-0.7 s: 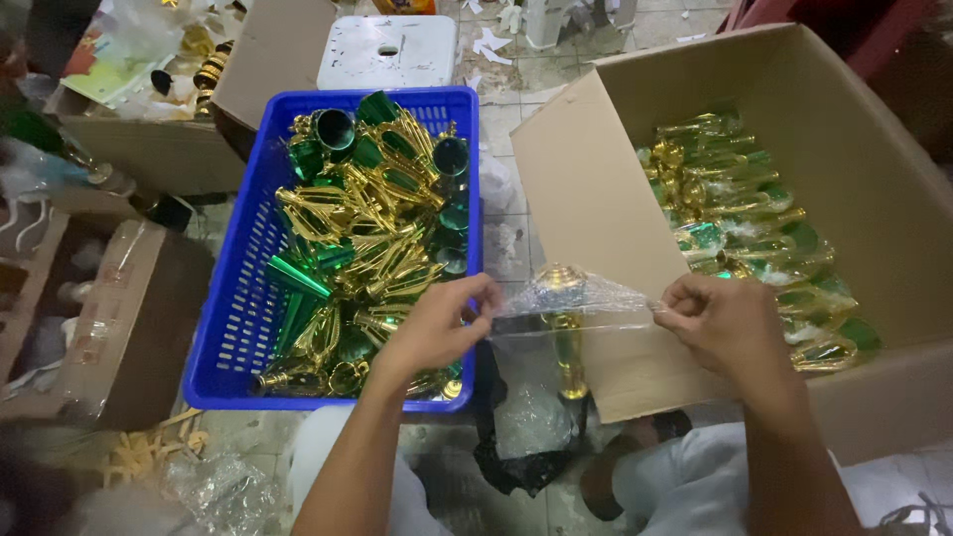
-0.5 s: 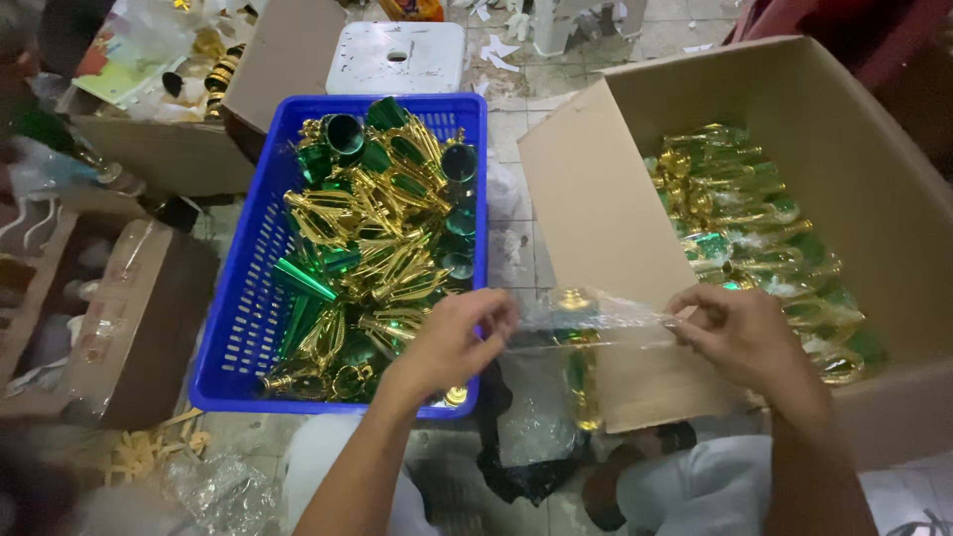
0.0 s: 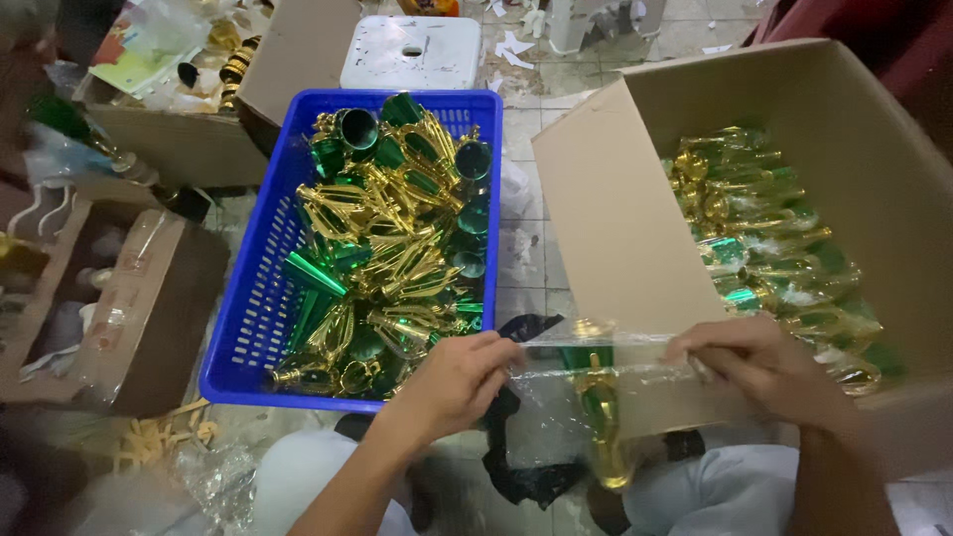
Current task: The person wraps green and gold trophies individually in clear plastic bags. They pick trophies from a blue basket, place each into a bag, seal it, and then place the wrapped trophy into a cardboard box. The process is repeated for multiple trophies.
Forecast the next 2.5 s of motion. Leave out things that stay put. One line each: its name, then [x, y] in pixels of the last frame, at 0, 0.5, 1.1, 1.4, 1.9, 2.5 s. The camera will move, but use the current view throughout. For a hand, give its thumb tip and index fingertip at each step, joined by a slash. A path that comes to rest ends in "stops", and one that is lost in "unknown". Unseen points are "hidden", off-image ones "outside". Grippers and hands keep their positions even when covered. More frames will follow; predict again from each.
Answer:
green and gold trophy: [599, 399] [557, 349] [557, 350] [563, 367] [615, 424] [580, 423]
clear plastic bag: [593, 384] [562, 331] [557, 333] [557, 347] [601, 405] [578, 419]
left hand: [503, 376]/[520, 375] [487, 354]/[474, 357] [501, 323]/[480, 327] [487, 327]/[488, 324] [537, 329]/[540, 339] [596, 368]/[584, 339]
right hand: [696, 356]/[675, 378] [655, 368]/[658, 364] [645, 336]/[652, 310] [645, 347]/[645, 356] [656, 326]/[653, 370] [583, 344]/[579, 373]

